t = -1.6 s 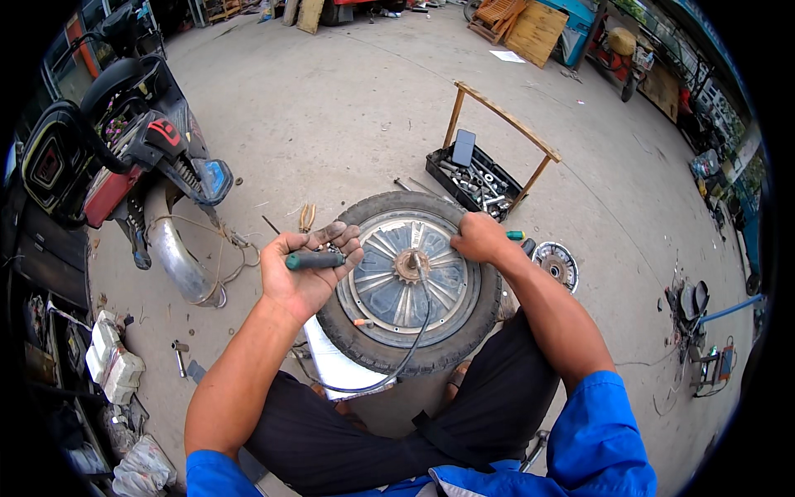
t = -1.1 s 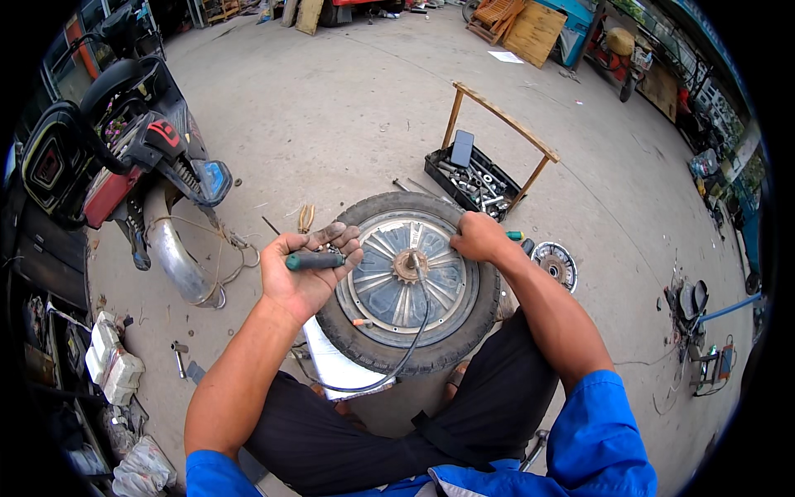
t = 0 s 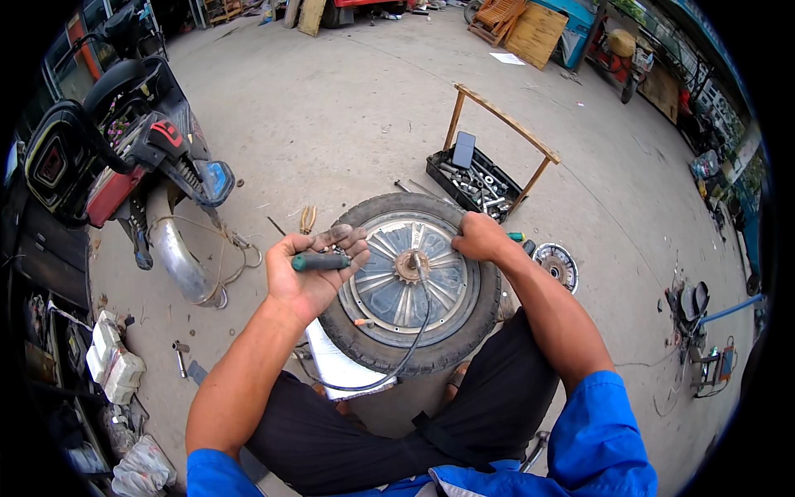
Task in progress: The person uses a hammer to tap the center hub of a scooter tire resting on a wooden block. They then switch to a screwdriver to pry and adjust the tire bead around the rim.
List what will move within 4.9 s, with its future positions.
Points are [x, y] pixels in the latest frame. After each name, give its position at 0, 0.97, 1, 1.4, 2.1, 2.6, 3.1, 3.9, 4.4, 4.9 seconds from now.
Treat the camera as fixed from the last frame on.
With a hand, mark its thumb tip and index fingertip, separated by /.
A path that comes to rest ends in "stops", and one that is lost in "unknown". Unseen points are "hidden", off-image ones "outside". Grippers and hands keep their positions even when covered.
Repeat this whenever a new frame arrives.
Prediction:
right hand: [458, 241]/[465, 238] [375, 272]/[368, 258] [373, 271]/[369, 259] [427, 189]/[434, 195] [424, 220]/[426, 214] [420, 222]/[430, 213] [425, 219]/[434, 214] stops

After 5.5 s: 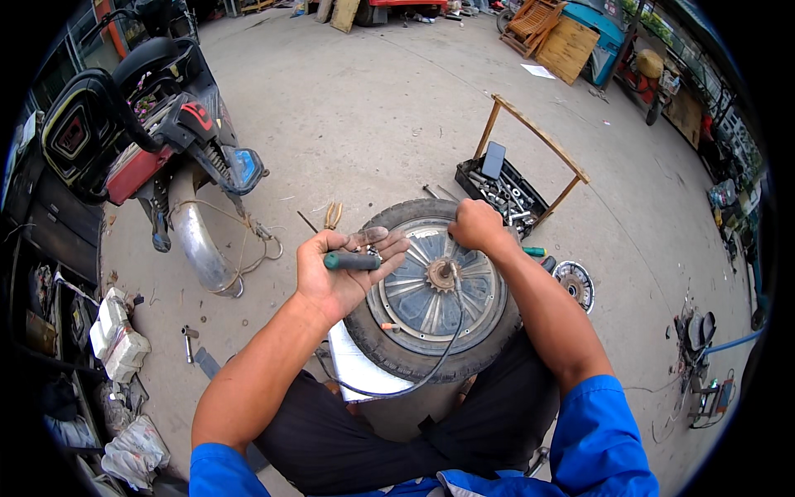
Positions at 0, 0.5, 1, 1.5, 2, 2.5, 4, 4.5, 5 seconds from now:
green-handled T-shaped screwdriver: [350, 260] [351, 259] [350, 260] [352, 262] [351, 261] [353, 262] [355, 262] [340, 253] [333, 253]
handful of small screws: [371, 250] [372, 249] [372, 251] [374, 252] [373, 251] [375, 252] [381, 252] [365, 243] [355, 242]
left hand: [344, 236]/[384, 232] [343, 237]/[384, 234] [344, 238]/[385, 233] [346, 238]/[387, 234] [345, 238]/[386, 235] [348, 238]/[388, 234] [349, 240]/[393, 233] [331, 231]/[371, 227] [328, 229]/[344, 234]
right hand: [459, 227]/[463, 222] [460, 227]/[463, 222] [459, 227]/[463, 224] [457, 227]/[462, 223] [458, 226]/[462, 224] [460, 226]/[463, 223] [426, 210]/[428, 204] [425, 227]/[419, 223] [427, 227]/[428, 222]

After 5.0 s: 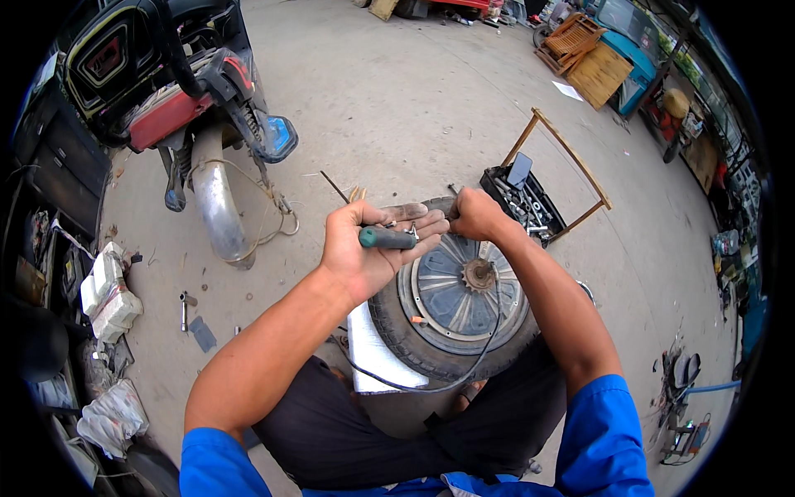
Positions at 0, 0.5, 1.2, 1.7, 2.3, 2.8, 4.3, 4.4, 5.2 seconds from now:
left hand: [382, 212]/[399, 220] [382, 211]/[410, 217] [379, 210]/[412, 215] [374, 209]/[402, 214] [373, 208]/[417, 204] [369, 207]/[413, 202] [370, 206]/[412, 205] [370, 207]/[407, 206] [376, 214]/[399, 214]
right hand: [459, 225]/[460, 221] [461, 224]/[460, 221] [457, 223]/[458, 219] [458, 225]/[463, 217] [455, 224]/[460, 217] [456, 222]/[459, 216] [457, 223]/[459, 219] [457, 223]/[459, 220] [422, 235]/[403, 220]

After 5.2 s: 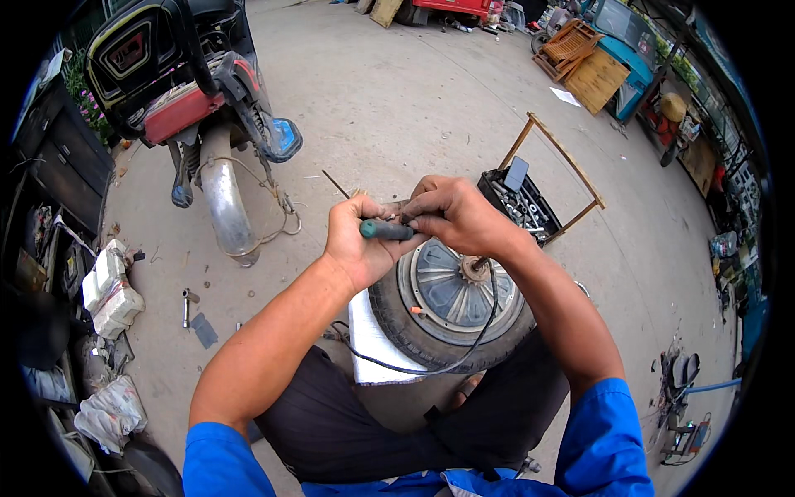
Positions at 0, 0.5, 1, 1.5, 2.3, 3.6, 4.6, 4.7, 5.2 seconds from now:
green-handled T-shaped screwdriver: [383, 230] [385, 234] [387, 236] [387, 235] [380, 229] [367, 215] stops
handful of small screws: [400, 220] hidden hidden hidden hidden [386, 205] stops
left hand: [377, 207]/[398, 208] [381, 212]/[401, 211] [382, 214]/[404, 214] [383, 214]/[405, 211] [373, 207]/[407, 203] [359, 193]/[376, 199] stops
right hand: [419, 229]/[402, 214] [412, 227]/[405, 218] [413, 231]/[405, 222] [411, 224]/[409, 220] [421, 228]/[416, 214] [425, 247]/[425, 242] [422, 240]/[424, 242] stops

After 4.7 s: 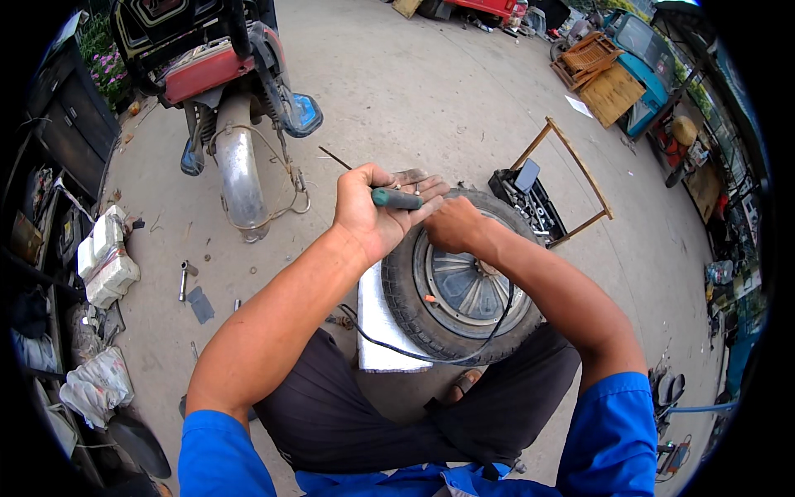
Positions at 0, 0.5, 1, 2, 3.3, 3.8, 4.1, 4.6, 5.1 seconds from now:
right hand: [436, 230]/[439, 232] [442, 228]/[444, 229] [437, 228]/[441, 231] [440, 230]/[443, 232] [442, 233]/[444, 233] [441, 234]/[442, 235] [438, 232]/[439, 234] [443, 175]/[446, 178] [430, 189]/[436, 191]

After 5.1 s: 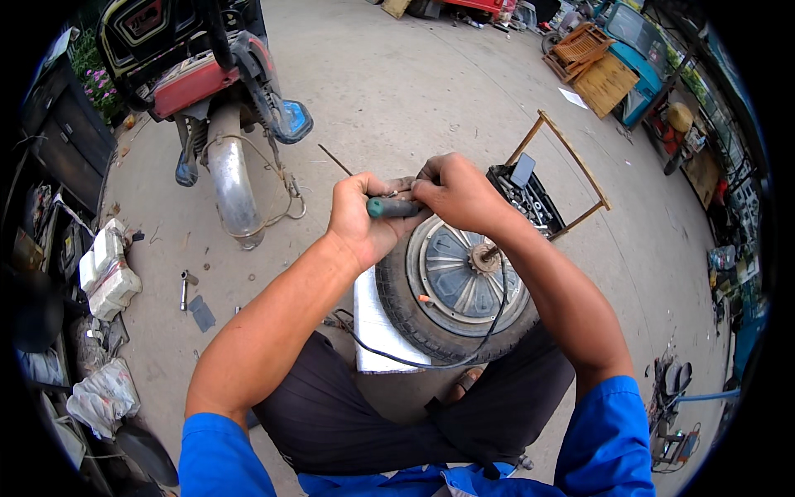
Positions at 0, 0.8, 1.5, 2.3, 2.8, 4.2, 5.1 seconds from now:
small metal screw: hidden [420, 186] [417, 191] [418, 221] hidden hidden hidden
left hand: [383, 184]/[415, 179] [412, 185]/[415, 188] [410, 181]/[407, 191] [391, 164]/[390, 178] [389, 161]/[389, 181] stops
right hand: [419, 189]/[426, 191] [421, 171]/[427, 187] [417, 176]/[420, 190] [426, 223]/[428, 224] [437, 269]/[436, 269] [437, 274]/[441, 271] [428, 291]/[437, 273]

